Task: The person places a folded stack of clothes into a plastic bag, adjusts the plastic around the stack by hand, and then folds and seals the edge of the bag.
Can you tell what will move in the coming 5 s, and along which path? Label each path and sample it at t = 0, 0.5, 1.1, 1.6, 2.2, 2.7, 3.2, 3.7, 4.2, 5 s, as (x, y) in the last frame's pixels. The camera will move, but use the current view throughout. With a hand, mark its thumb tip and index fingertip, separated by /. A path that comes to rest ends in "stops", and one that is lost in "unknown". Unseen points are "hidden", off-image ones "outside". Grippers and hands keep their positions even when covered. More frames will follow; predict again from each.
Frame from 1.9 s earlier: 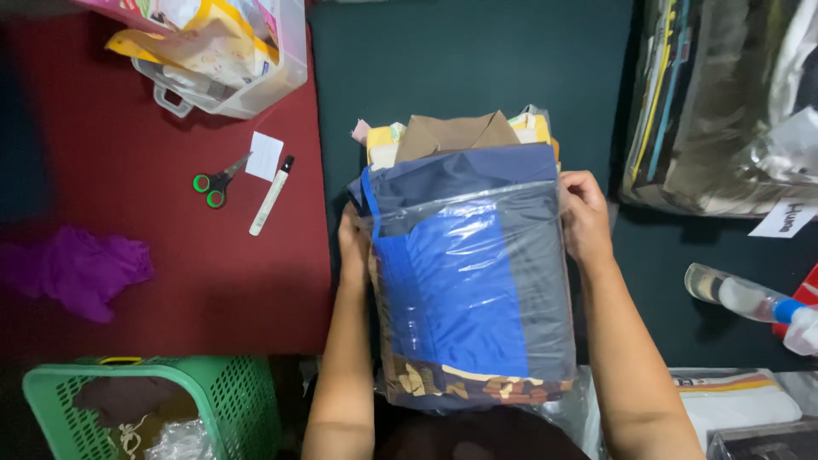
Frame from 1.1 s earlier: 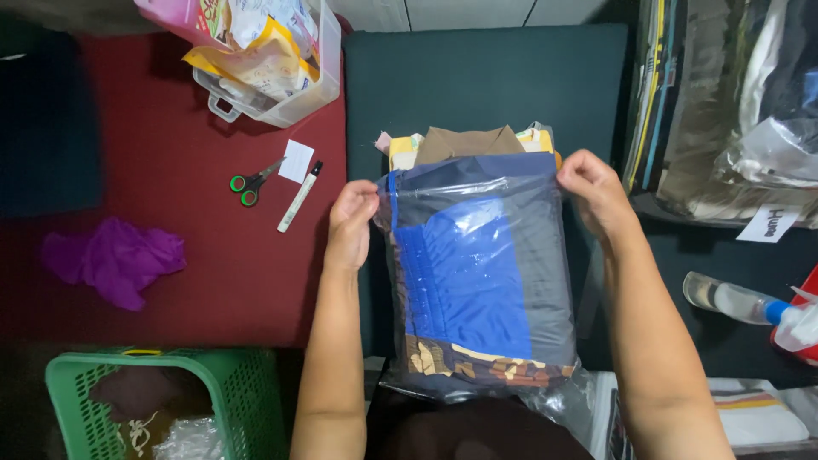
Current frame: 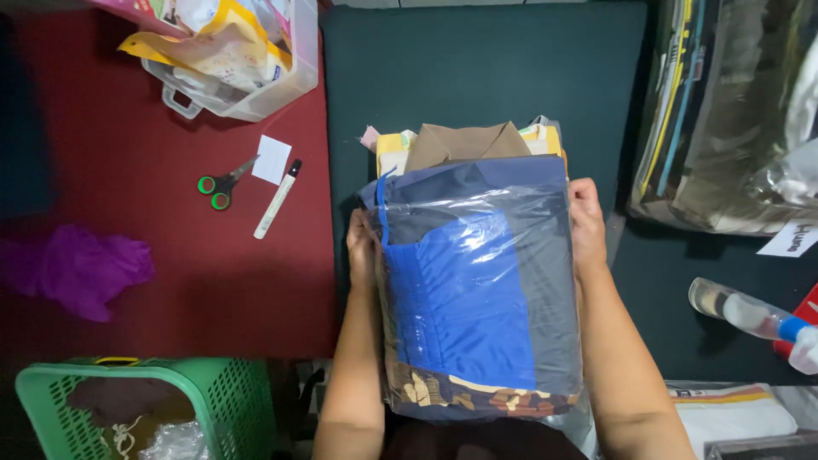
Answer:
stack of folded clothes: (476, 273) (477, 274) (481, 271) (479, 263) (476, 275) (468, 286) (470, 246) (471, 249) (492, 315) (441, 259)
clear plastic bag: (478, 300) (480, 300) (483, 289) (482, 276) (479, 286) (470, 295) (469, 263) (473, 280) (495, 352) (443, 302)
left hand: (367, 221)/(371, 225) (358, 201)/(376, 193) (351, 210)/(356, 209) (354, 205)/(364, 194) (357, 211)/(364, 197) (345, 185)/(363, 186) (361, 266)/(373, 256) (389, 374)/(392, 350) (385, 370)/(381, 343) (438, 164)/(424, 162)
right hand: (566, 195)/(570, 195) (562, 168)/(560, 171) (582, 173)/(579, 174) (580, 185)/(579, 169) (570, 169)/(571, 171) (560, 159)/(562, 163) (576, 248)/(561, 231) (555, 395)/(562, 360) (648, 391)/(656, 368) (465, 434)/(463, 419)

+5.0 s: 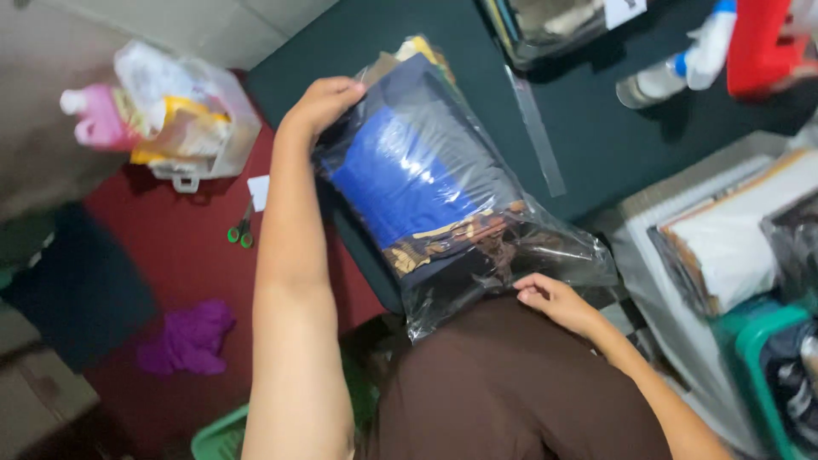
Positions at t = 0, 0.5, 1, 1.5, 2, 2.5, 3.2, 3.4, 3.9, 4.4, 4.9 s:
stack of folded clothes: (415, 166) (401, 166) (412, 175) (417, 169) (424, 172) (399, 172) (402, 182) (410, 167) (435, 179) (435, 166) (431, 160)
clear plastic bag: (437, 198) (421, 197) (429, 198) (430, 186) (440, 186) (439, 167) (408, 151) (400, 141) (421, 150) (424, 139) (420, 132)
left hand: (365, 95)/(362, 104) (339, 94)/(343, 104) (340, 101)/(343, 110) (381, 58)/(380, 37) (449, 81)/(446, 84) (375, 96)/(370, 98) (324, 183)/(328, 195) (350, 211)/(372, 236) (336, 155)/(329, 142) (345, 145)/(333, 133) (363, 171)/(345, 160)
right hand: (523, 299)/(518, 292) (504, 272)/(503, 264) (502, 264)/(503, 251) (481, 264)/(482, 258) (457, 292)/(476, 268) (446, 299)/(434, 287) (475, 155)/(467, 145) (456, 91)/(442, 85) (469, 62)/(453, 71) (487, 74)/(466, 99) (491, 105)/(477, 116)

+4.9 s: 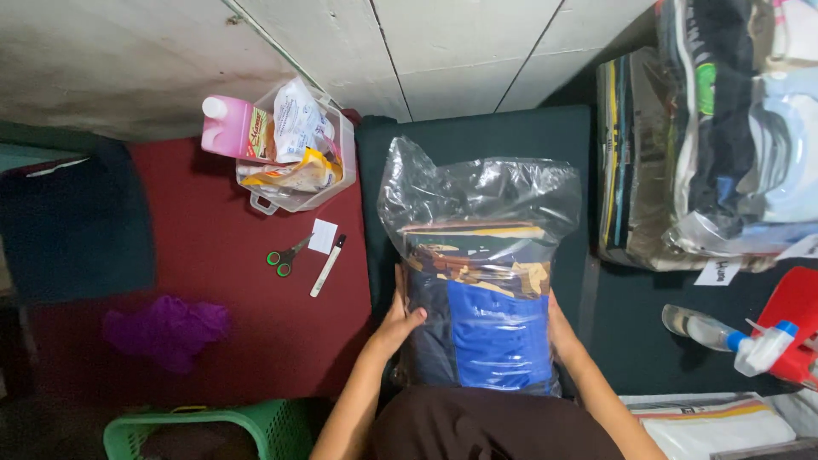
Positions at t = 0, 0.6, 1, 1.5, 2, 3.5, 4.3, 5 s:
stack of folded clothes: (479, 313) (482, 311) (483, 311) (481, 315) (478, 317) (485, 263) (475, 307) (474, 359)
clear plastic bag: (479, 279) (482, 281) (483, 293) (482, 301) (480, 305) (483, 271) (473, 300) (473, 330)
left hand: (422, 312)/(398, 267) (404, 274)/(396, 244) (396, 295)/(391, 258) (416, 282)/(400, 247) (406, 261)/(389, 226) (477, 272)/(467, 230) (474, 287)/(474, 254) (469, 299)/(467, 262)
right hand: (550, 288)/(528, 279) (546, 266)/(530, 261) (559, 271)/(539, 262) (556, 281)/(531, 274) (562, 252)/(530, 250) (515, 274)/(533, 231) (474, 312)/(482, 268) (495, 299)/(510, 262)

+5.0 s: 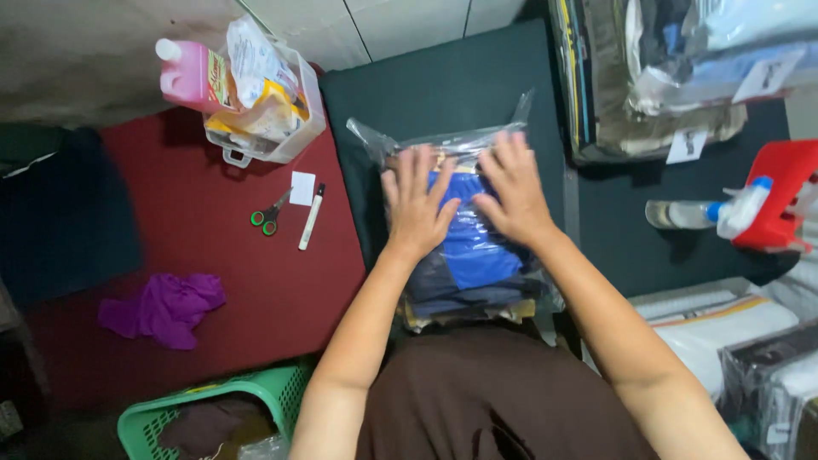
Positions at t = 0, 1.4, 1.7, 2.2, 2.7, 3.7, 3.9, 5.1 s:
stack of folded clothes: (463, 236) (492, 250) (492, 250) (492, 250) (492, 250) (480, 231) (490, 229) (502, 238)
clear plastic bag: (463, 230) (465, 203) (480, 198) (497, 190) (489, 190) (489, 187) (495, 191) (501, 205)
left hand: (453, 202)/(444, 161) (468, 297)/(478, 290) (475, 287)/(483, 279) (447, 295)/(428, 297) (416, 305)/(409, 298) (432, 304)/(431, 298) (440, 315)/(438, 308) (478, 332)/(478, 324)
right hand: (479, 196)/(488, 153) (541, 295)/(543, 289) (541, 319)/(540, 310) (512, 329)/(507, 320) (484, 292)/(480, 288) (493, 275)/(485, 272) (495, 274)/(486, 271) (510, 283)/(499, 283)

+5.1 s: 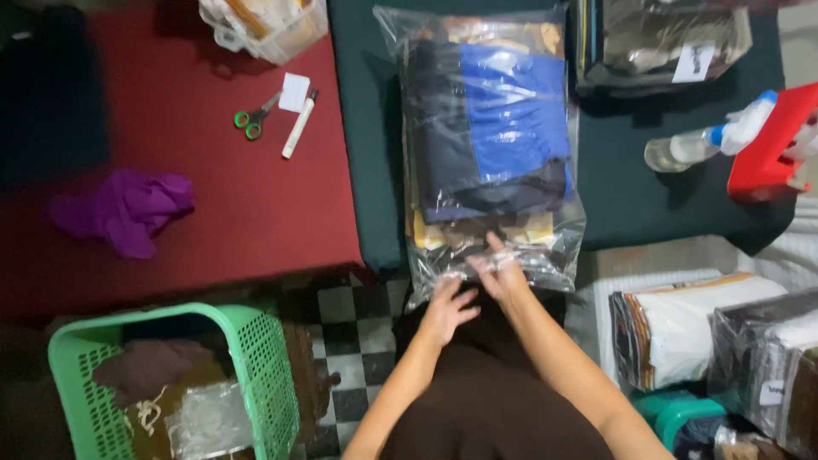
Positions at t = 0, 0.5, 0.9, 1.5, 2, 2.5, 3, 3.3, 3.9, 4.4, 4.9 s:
stack of folded clothes: (486, 137) (483, 137) (481, 125) (487, 120) (487, 120) (487, 120) (481, 112) (473, 95) (468, 81) (474, 92) (471, 92)
clear plastic bag: (488, 153) (486, 157) (483, 158) (480, 153) (484, 144) (495, 142) (483, 141) (477, 131) (470, 113) (479, 125) (476, 128)
left hand: (456, 284)/(457, 277) (463, 287)/(468, 285) (463, 302)/(469, 302) (472, 313)/(459, 281) (428, 286)/(431, 270) (479, 277)/(490, 253) (466, 308)/(491, 290) (462, 306)/(484, 284) (473, 293)/(450, 247) (454, 258)/(459, 266) (455, 271)/(463, 281)
right hand: (492, 236)/(481, 239) (487, 237)/(476, 240) (479, 223)/(470, 225) (484, 257)/(481, 264) (477, 321)/(464, 301) (492, 277)/(509, 249) (442, 201)/(448, 163) (454, 182)/(446, 143) (447, 205)/(440, 167) (459, 216)/(448, 193) (464, 203)/(442, 184)

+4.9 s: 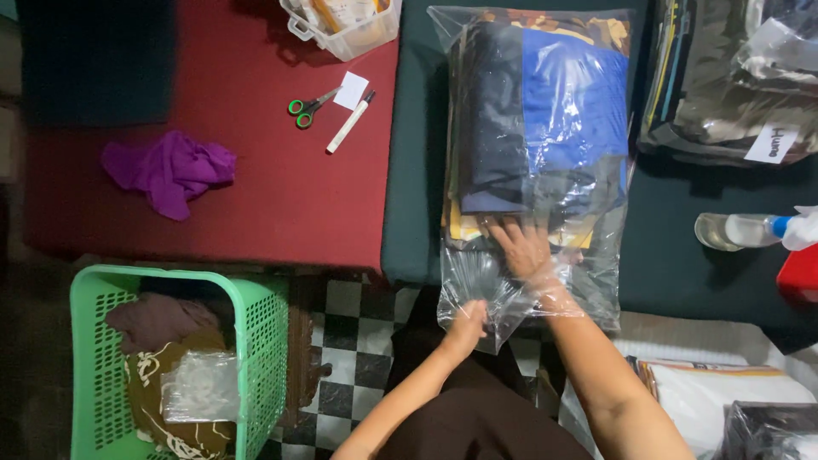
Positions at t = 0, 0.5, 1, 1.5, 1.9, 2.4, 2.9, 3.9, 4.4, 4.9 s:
stack of folded clothes: (539, 132) (535, 127) (550, 139) (537, 135) (538, 127) (542, 125) (534, 129) (562, 88) (555, 96) (555, 96)
clear plastic bag: (534, 166) (533, 161) (553, 165) (538, 156) (539, 152) (531, 160) (521, 163) (539, 137) (533, 131) (542, 130)
left hand: (481, 302)/(487, 314) (499, 328)/(501, 341) (527, 288)/(559, 257) (519, 305)/(533, 282) (520, 302)/(533, 279) (466, 283)/(455, 274) (464, 224)/(460, 210) (474, 278)/(453, 219) (416, 259)/(416, 248) (426, 255)/(422, 243)
right hand: (505, 239)/(488, 216) (494, 249)/(487, 217) (517, 226)/(543, 203) (498, 170)/(514, 138) (498, 161)/(514, 129) (543, 345)/(538, 326) (603, 193)/(606, 176) (575, 246)/(610, 219) (631, 270)/(640, 277) (631, 275)/(636, 274)

